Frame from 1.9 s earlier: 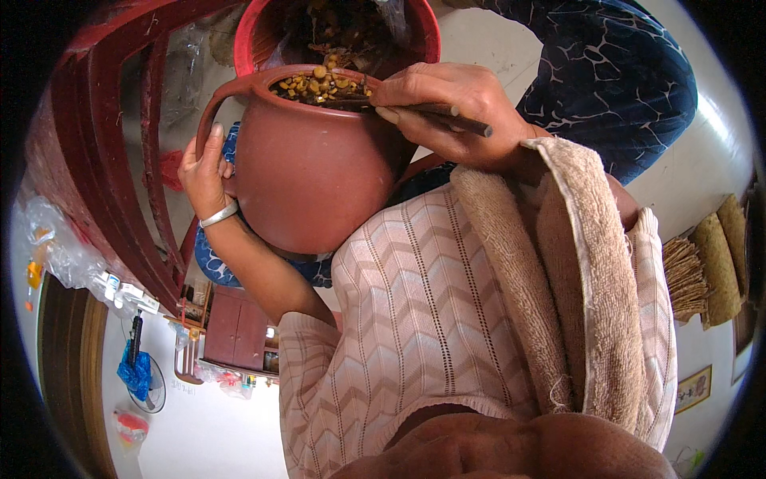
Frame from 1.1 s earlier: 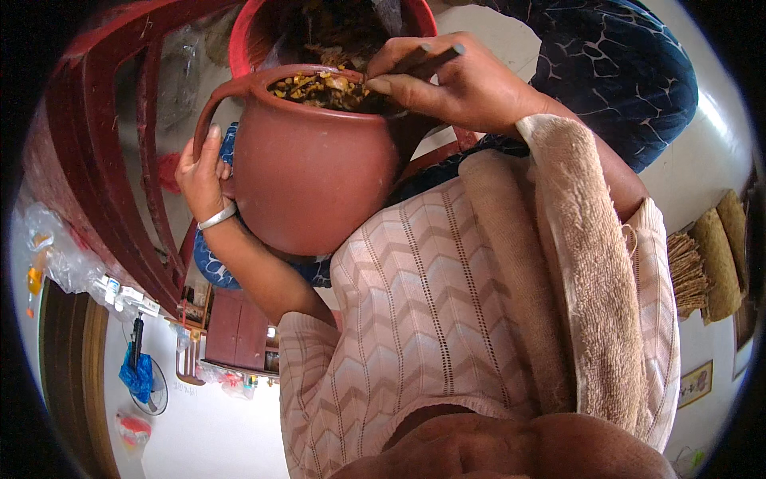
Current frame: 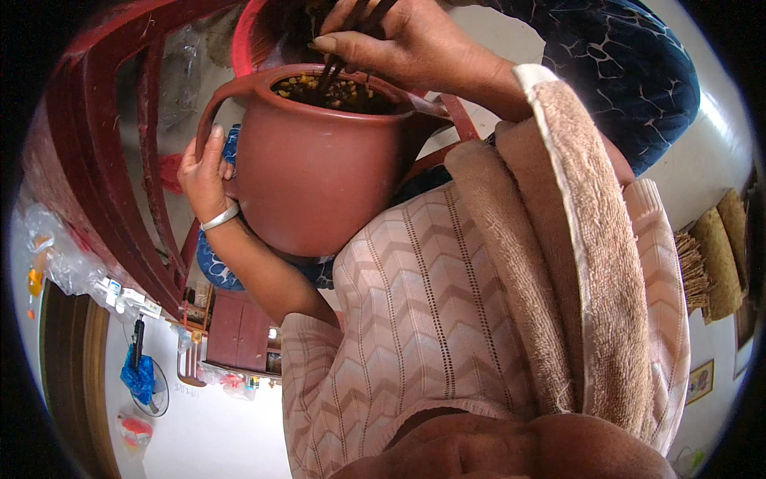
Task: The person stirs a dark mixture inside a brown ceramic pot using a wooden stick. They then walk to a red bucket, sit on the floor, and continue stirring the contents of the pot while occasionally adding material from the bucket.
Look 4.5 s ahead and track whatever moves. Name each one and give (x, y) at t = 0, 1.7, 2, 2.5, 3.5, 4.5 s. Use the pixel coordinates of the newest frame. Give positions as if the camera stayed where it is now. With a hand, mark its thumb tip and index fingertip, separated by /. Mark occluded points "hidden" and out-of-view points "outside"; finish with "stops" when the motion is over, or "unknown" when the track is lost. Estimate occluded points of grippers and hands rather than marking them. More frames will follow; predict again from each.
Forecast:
pair of dark wooden chopsticks: (347, 34) (415, 95) (421, 108) (429, 40) (432, 51) (407, 125)
right hand: (339, 50)/(366, 66) (391, 111)/(375, 89) (406, 119)/(392, 97) (411, 41)/(405, 50) (390, 74)/(382, 67) (403, 133)/(386, 118)

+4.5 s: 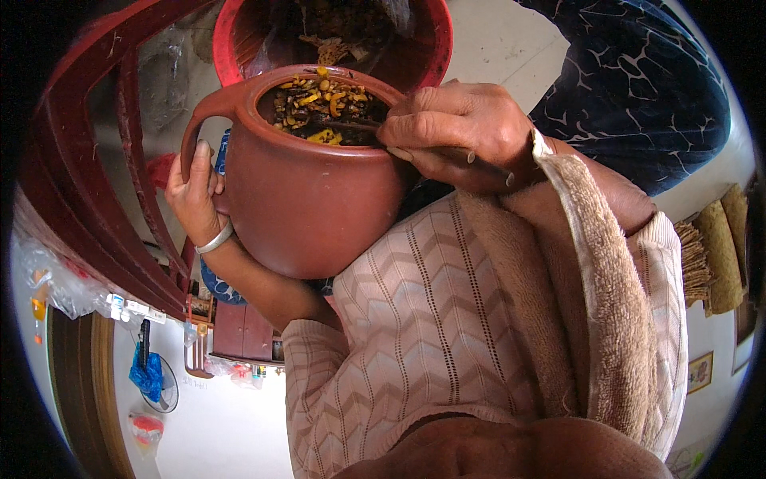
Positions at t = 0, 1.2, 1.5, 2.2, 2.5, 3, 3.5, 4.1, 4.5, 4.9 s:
pair of dark wooden chopsticks: (413, 141) (465, 104) (419, 89) (427, 140) (411, 68) (391, 99) (404, 138) (431, 133) (419, 97) (424, 123)
right hand: (408, 149)/(389, 134) (460, 110)/(450, 91) (395, 107)/(385, 95) (449, 167)/(430, 155) (366, 107)/(360, 102) (363, 117)/(351, 102) (401, 152)/(387, 137) (438, 147)/(426, 131) (396, 112)/(380, 102) (438, 134)/(420, 124)

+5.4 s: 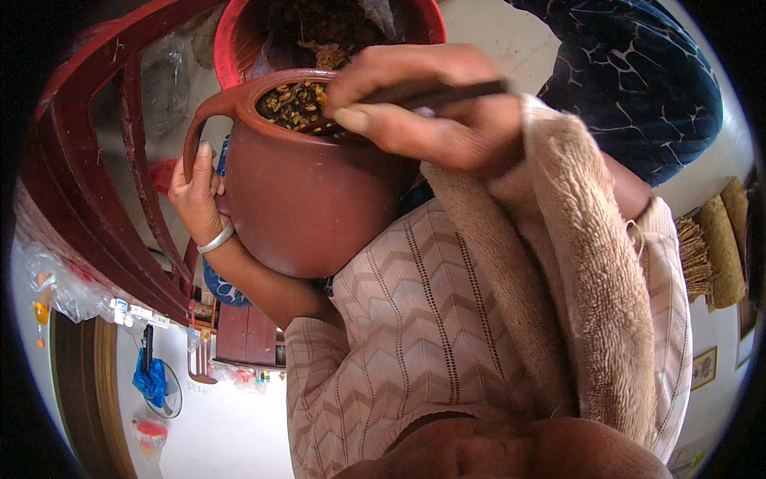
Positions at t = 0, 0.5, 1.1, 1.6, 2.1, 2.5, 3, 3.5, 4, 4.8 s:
brown ceramic pot: (312, 170) (310, 173) (312, 170) (312, 174) (311, 175) (313, 176) (314, 175) (311, 180) (306, 189) (309, 182)
pair of dark wooden chopsticks: (395, 101) (405, 133) (398, 69) (403, 91) (407, 138) (415, 129) (425, 80) (440, 77) (380, 151) (377, 141)
left hand: (204, 145)/(206, 146) (204, 145)/(205, 148) (203, 143)/(206, 144) (202, 148)/(203, 145) (202, 148)/(202, 143) (198, 152)/(203, 147) (202, 148)/(202, 143) (201, 152)/(200, 147) (197, 163)/(197, 156) (200, 160)/(200, 148)
right hand: (360, 134)/(339, 110) (410, 137)/(392, 125) (368, 84)/(356, 69) (377, 109)/(371, 103) (415, 148)/(403, 135) (436, 149)/(422, 134) (400, 90)/(393, 85) (400, 88)/(390, 80) (370, 153)/(351, 140) (367, 153)/(354, 141)

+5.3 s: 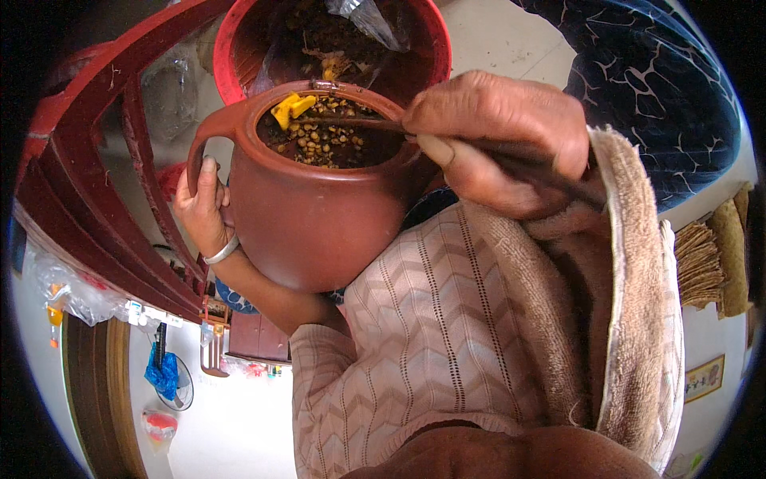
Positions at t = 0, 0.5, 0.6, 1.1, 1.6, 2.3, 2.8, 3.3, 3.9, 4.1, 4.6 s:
brown ceramic pot: (318, 184) (319, 184) (320, 186) (319, 185) (318, 184) (319, 184) (318, 184) (317, 183) (315, 186) (316, 187) (324, 204)
pair of dark wooden chopsticks: (443, 139) (412, 86) (418, 94) (425, 143) (488, 133) (479, 112) (439, 133) (429, 139) (403, 158) (387, 181) (415, 145)
left hand: (207, 157)/(207, 153) (207, 158)/(207, 156) (208, 158)/(208, 155) (207, 156)/(208, 155) (207, 155)/(208, 155) (206, 159)/(209, 154) (206, 158)/(208, 153) (207, 154)/(208, 154) (207, 155)/(208, 155) (208, 155)/(208, 153) (208, 189)/(204, 181)
right hand: (437, 144)/(415, 126) (380, 103)/(364, 89) (388, 108)/(373, 96) (406, 155)/(394, 138) (454, 132)/(450, 115) (431, 119)/(418, 110) (417, 134)/(411, 122) (406, 146)/(393, 132) (364, 157)/(355, 139) (375, 189)/(364, 174) (353, 170)/(353, 160)

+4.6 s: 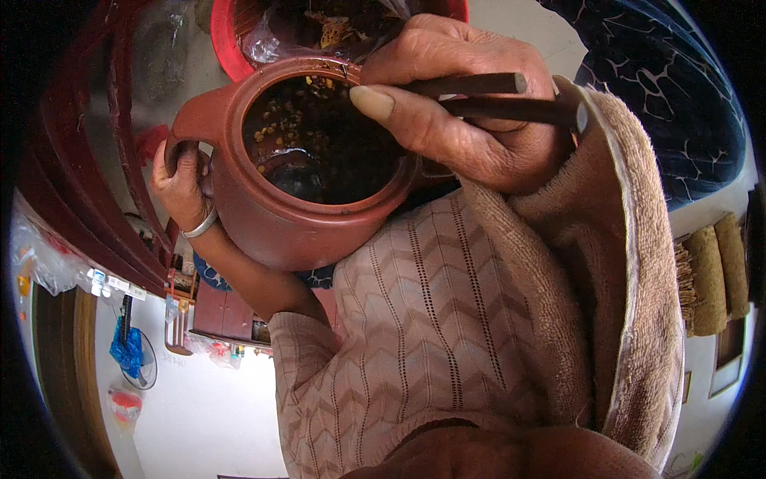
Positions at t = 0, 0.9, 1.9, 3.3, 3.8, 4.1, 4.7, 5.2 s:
brown ceramic pot: (310, 168) (325, 170) (305, 174) (302, 173) (304, 170) (312, 165) (306, 158) (303, 152)
pair of dark wooden chopsticks: (449, 98) (432, 78) (380, 154) (349, 54) (341, 57) (351, 75) (390, 124) (419, 132)
left hand: (189, 138)/(186, 130) (194, 169)/(189, 153) (192, 167)/(185, 161) (188, 146)/(185, 141) (187, 146)/(186, 142) (189, 133)/(186, 130) stops
right hand: (376, 112)/(374, 104) (394, 102)/(389, 100) (371, 176)/(356, 161) (309, 104)/(299, 88) (303, 89)/(300, 77) (325, 105)/(317, 92) (374, 140)/(352, 119) (420, 137)/(395, 117)

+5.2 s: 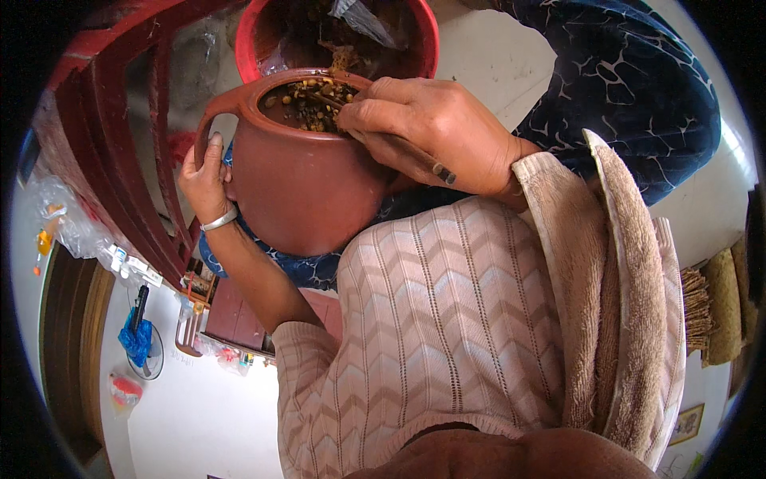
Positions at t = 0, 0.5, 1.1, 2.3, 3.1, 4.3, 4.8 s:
pair of dark wooden chopsticks: (377, 135) (404, 85) (388, 117) (401, 80) (386, 126) (415, 101) (413, 129)
right hand: (380, 140)/(356, 123) (363, 110)/(355, 102) (367, 127)/(353, 114) (373, 86)/(359, 74) (375, 122)/(350, 111) (379, 104)/(361, 93) (393, 124)/(372, 108)

